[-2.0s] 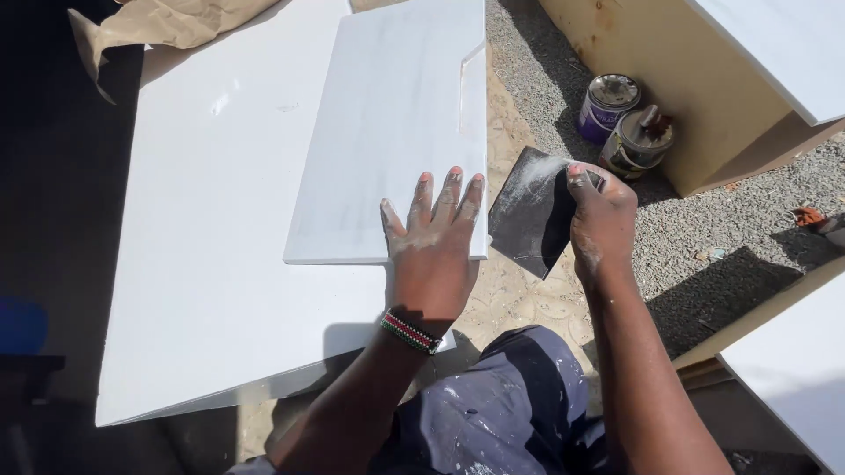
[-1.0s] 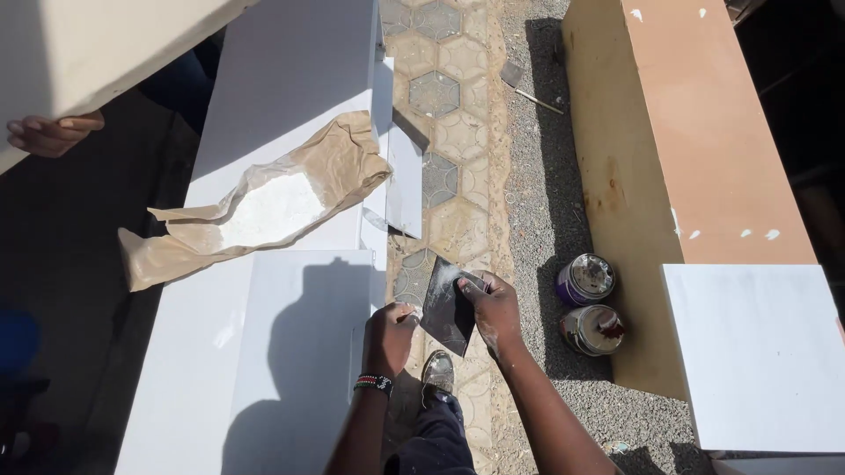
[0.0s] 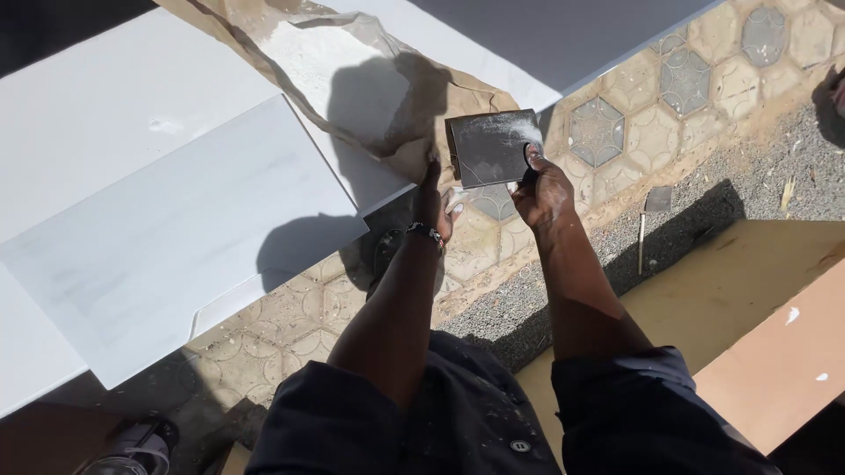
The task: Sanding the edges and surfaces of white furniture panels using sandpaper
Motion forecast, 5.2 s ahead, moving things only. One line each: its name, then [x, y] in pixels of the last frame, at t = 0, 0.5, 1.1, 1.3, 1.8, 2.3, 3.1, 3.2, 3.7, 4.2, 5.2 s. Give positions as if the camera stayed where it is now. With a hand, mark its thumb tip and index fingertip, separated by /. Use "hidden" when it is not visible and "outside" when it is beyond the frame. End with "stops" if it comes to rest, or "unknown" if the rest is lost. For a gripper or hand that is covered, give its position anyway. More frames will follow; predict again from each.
dark sandpaper sheet: [492, 148] [476, 111] [491, 191] [481, 204] [481, 220] [534, 250] [500, 333] [479, 322] [441, 262] [459, 254] [516, 340]
brown paper bag of white powder: [343, 79] [334, 80] [366, 131] [363, 131] [366, 153] [367, 161] stops
white panel with handle recess: [487, 227] [487, 227] [487, 227] [487, 227] [487, 227] [487, 227] [487, 227] [487, 227] [487, 227] [485, 229] [572, 341]
left hand: [437, 157]/[434, 163] [413, 151]/[415, 153] [428, 214]/[436, 202] [418, 223]/[424, 221] [420, 237]/[426, 238] [425, 266]/[434, 256] [498, 328]/[494, 323] [480, 316]/[474, 310] [437, 263]/[425, 253] [454, 256]/[445, 247] [504, 336]/[512, 326]
right hand: [530, 154]/[525, 160] [498, 124]/[497, 132] [513, 209]/[510, 217] [499, 225]/[496, 229] [488, 245]/[493, 243] [561, 266]/[564, 269] [514, 328]/[515, 326] [495, 317]/[496, 314] [461, 262]/[464, 264] [475, 243]/[486, 256] [547, 379]/[540, 378]

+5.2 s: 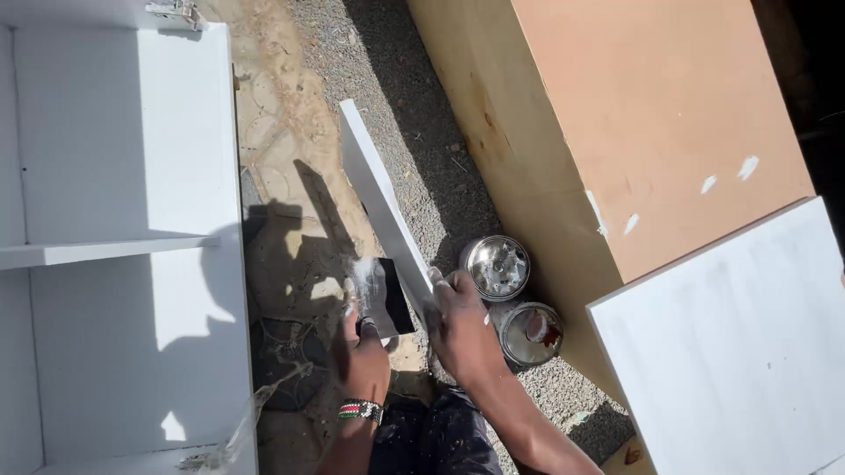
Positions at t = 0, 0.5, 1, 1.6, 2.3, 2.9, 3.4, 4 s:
dark sandpaper sheet: [383, 297] [613, 376] [499, 354] [485, 317] outside outside outside outside
white panel with handle recess: [388, 214] [599, 253] [642, 342] [636, 328] [652, 251] stops
left hand: [366, 327]/[360, 299] [593, 361]/[585, 357] [475, 370]/[478, 364] [478, 360]/[468, 342] outside outside outside outside
right hand: [427, 299]/[432, 299] [687, 399]/[681, 354] [657, 432]/[660, 398] [590, 332]/[599, 302] outside outside outside outside

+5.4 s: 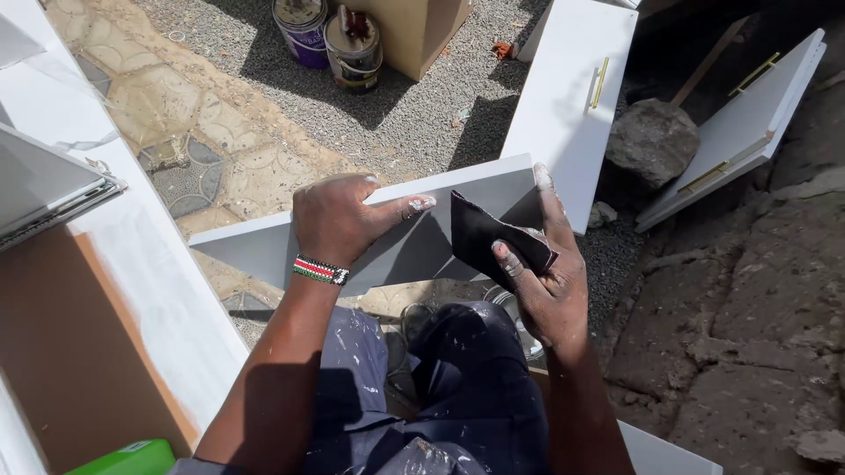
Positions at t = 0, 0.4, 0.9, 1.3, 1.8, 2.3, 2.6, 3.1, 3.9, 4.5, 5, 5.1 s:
dark sandpaper sheet: [495, 241] [537, 336] [612, 260] [516, 283] [493, 300] [531, 262] [517, 251] [531, 235] [490, 283] [481, 274] [403, 345] [421, 361]
white panel with handle recess: [383, 231] [373, 311] [348, 358] [326, 407] [336, 406] [346, 372] [349, 377] [362, 386] [358, 393] [360, 428] [370, 383] [373, 373]
left hand: [423, 201]/[361, 216] [526, 284]/[440, 277] [466, 290]/[472, 285] [417, 321]/[418, 326] [420, 328]/[418, 331] [422, 301]/[423, 304] [438, 315]/[435, 320] [442, 319]/[442, 308] [437, 319]/[428, 274] [319, 432]/[302, 418] [353, 398]/[340, 365] [351, 390]/[342, 363]
right hand: [493, 243]/[493, 222] [543, 333]/[576, 297] [616, 273]/[620, 248] [525, 317]/[490, 277] [497, 335]/[460, 293] [551, 295]/[537, 264] [533, 278]/[511, 252] [550, 255]/[530, 225] [482, 309]/[485, 276] [475, 313]/[484, 275] [434, 387]/[406, 355] [442, 396]/[419, 364]

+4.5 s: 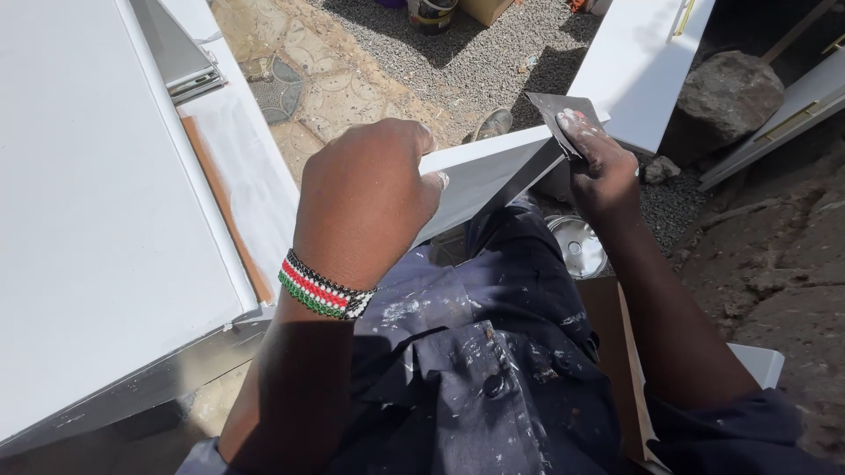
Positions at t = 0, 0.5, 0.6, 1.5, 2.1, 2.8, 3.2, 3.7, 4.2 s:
dark sandpaper sheet: [565, 121] [488, 171] [507, 174] [500, 173] [525, 166] [514, 167] [505, 147] [578, 114] [605, 112]
white panel with handle recess: [462, 191] [472, 163] [473, 160] [467, 204] [469, 208] [488, 190] [496, 182] [485, 185] [481, 184]
left hand: [431, 183]/[417, 170] [455, 175]/[442, 156] [452, 173]/[443, 157] [459, 201]/[464, 199] [482, 200]/[485, 181] [471, 199]/[468, 204] [464, 192]/[450, 165] [437, 183]/[416, 158] [441, 192]/[423, 168]
right hand: [553, 160]/[567, 126] [510, 217]/[492, 176] [521, 212]/[507, 175] [520, 227]/[493, 183] [534, 201]/[513, 171] [519, 244]/[506, 195] [513, 199]/[501, 162] [573, 166]/[572, 131] [615, 134]/[612, 133]

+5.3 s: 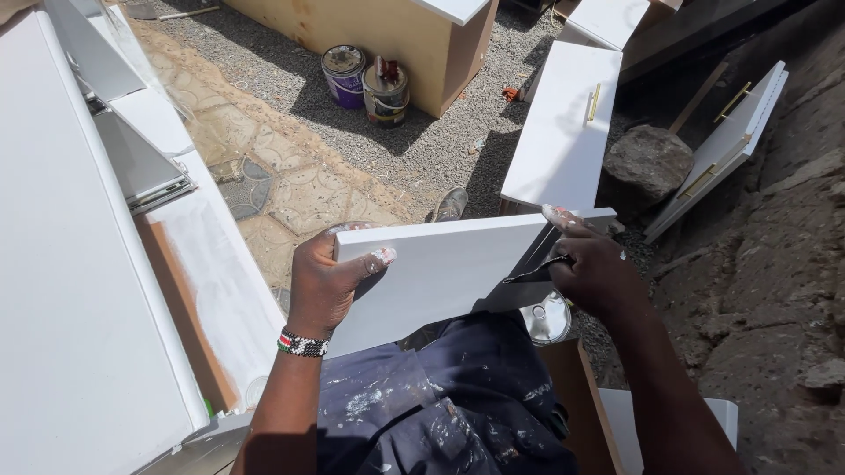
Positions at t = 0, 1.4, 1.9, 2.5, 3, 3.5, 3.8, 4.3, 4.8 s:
dark sandpaper sheet: [539, 270] [466, 252] [568, 215] [453, 293] [536, 266] [455, 245] [441, 269] [432, 304] [505, 262]
white panel with handle recess: [456, 274] [474, 281] [470, 277] [448, 276] [443, 273] [433, 287] [435, 288] [440, 329] [438, 334]
left hand: [389, 257]/[371, 236] [448, 283]/[440, 273] [435, 286]/[425, 266] [375, 242]/[355, 223] [368, 220]/[346, 214] [327, 241]/[322, 252] [331, 231]/[326, 237] [380, 255]/[377, 243] [351, 222]/[374, 236]
right hand: [559, 266]/[559, 267] [470, 274]/[451, 263] [566, 244]/[560, 219] [466, 294]/[474, 296] [555, 268]/[550, 260] [462, 256]/[454, 246] [436, 275]/[434, 266] [412, 315]/[410, 297] [489, 254]/[504, 236]

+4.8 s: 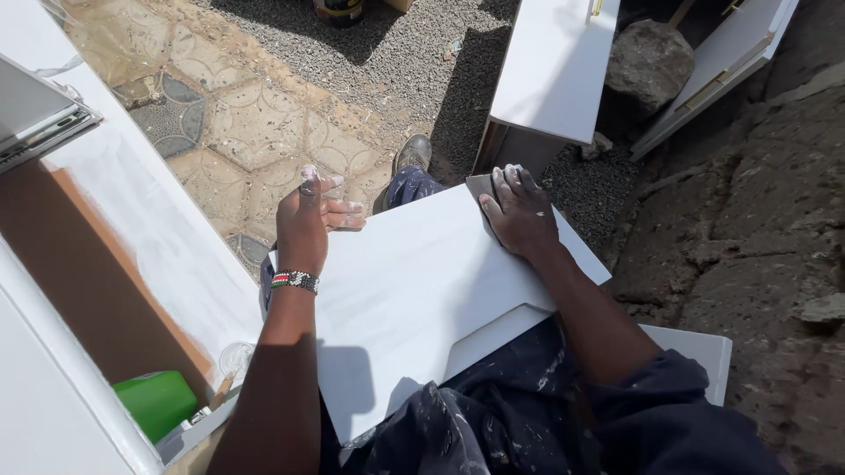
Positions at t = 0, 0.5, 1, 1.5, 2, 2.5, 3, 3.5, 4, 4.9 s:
dark sandpaper sheet: [499, 205] [532, 200] [456, 229] [431, 262] [397, 278] [444, 227] [425, 260] [440, 305] [552, 252] [356, 271]
white panel with handle recess: [429, 297] [420, 296] [438, 292] [439, 299] [458, 284] [473, 285] [459, 286] [448, 290] [425, 292] [433, 305]
left hand: [312, 173]/[343, 184] [343, 180]/[363, 193] [328, 171]/[363, 185] [331, 180]/[359, 191] [337, 181]/[352, 214] [304, 148]/[330, 188] [363, 179]/[380, 217] [379, 216]/[367, 228] [371, 219]/[363, 204] [318, 351]/[290, 323]
right hand: [481, 197]/[497, 172] [515, 190]/[540, 176] [439, 218]/[450, 190] [402, 263]/[409, 222] [364, 271]/[386, 233] [416, 214]/[445, 184] [397, 250]/[418, 210] [412, 305]/[425, 252] [536, 236]/[556, 213] [316, 268]/[337, 228]

